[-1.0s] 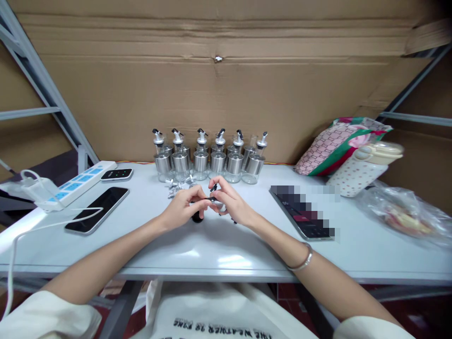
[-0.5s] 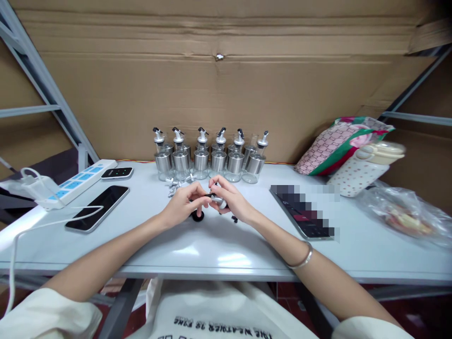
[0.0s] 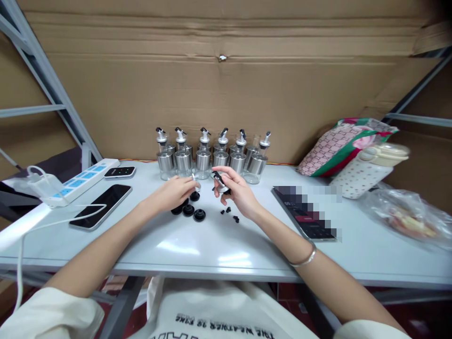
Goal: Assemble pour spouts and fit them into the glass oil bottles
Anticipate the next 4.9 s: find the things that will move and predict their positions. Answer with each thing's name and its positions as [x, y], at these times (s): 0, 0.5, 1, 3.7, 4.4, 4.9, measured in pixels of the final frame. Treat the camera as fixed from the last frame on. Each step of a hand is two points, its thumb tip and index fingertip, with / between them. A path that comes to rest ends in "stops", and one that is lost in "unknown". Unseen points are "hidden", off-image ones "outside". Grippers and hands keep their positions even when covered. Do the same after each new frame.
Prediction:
round black spout stopper: [195, 196] [197, 195] [209, 192] hidden hidden hidden
glass oil bottle with steel sleeve: [251, 156] [251, 156] [251, 156] [251, 155] [257, 140] [271, 150]
left hand: [193, 188]/[197, 190] [194, 196]/[198, 195] [208, 198]/[204, 197] [258, 143]/[258, 136] [262, 126]/[264, 124] [305, 97]/[284, 99]
right hand: [220, 175]/[214, 171] [216, 179]/[214, 185] [225, 168]/[227, 170] unknown

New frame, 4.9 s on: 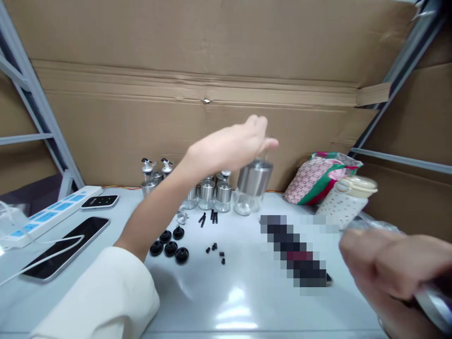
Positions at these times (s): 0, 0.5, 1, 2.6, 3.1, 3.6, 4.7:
silver pour spout with black lever: hidden hidden [270, 196] [246, 204] [246, 205] [246, 201] [251, 179]
glass oil bottle with steel sleeve: [253, 185] [253, 233] [248, 243] [238, 243] [237, 245] [237, 241] [247, 205]
left hand: [273, 145]/[257, 144] [278, 210]/[258, 200] [266, 226]/[254, 217] [247, 205]/[248, 208] [246, 205]/[246, 209] [247, 203]/[246, 207] [241, 214]/[245, 193]

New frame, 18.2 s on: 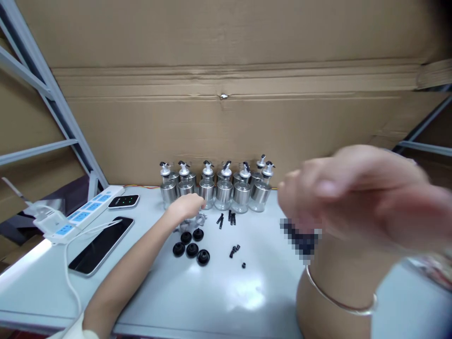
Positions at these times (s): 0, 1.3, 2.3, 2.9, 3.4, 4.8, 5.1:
bare silver pour spout: hidden [219, 205] [221, 218] [215, 222] [212, 224] stops
left hand: [194, 211]/[204, 211] [212, 204]/[220, 204] [147, 244]/[142, 247] [147, 246]/[143, 250] [145, 248]/[142, 252] [141, 248]/[136, 256] [140, 248]/[135, 256]

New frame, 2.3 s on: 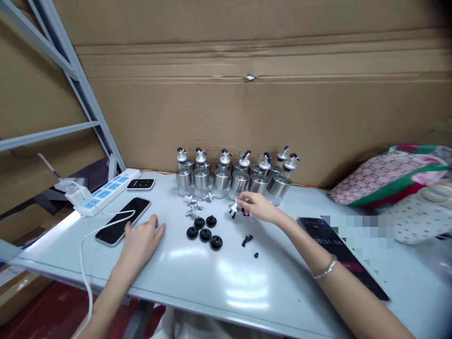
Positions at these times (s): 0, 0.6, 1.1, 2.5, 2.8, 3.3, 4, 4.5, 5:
bare silver pour spout: [234, 207] [227, 211] [224, 213] [222, 214] stops
left hand: [162, 224]/[157, 226] [162, 227]/[158, 229] [160, 227]/[158, 231] [157, 228]/[152, 234] [156, 227]/[151, 234] stops
right hand: [238, 202]/[239, 206] [235, 209]/[234, 214] [232, 211]/[232, 215] [229, 213]/[227, 216] [229, 213]/[228, 216] [229, 213]/[229, 217] stops

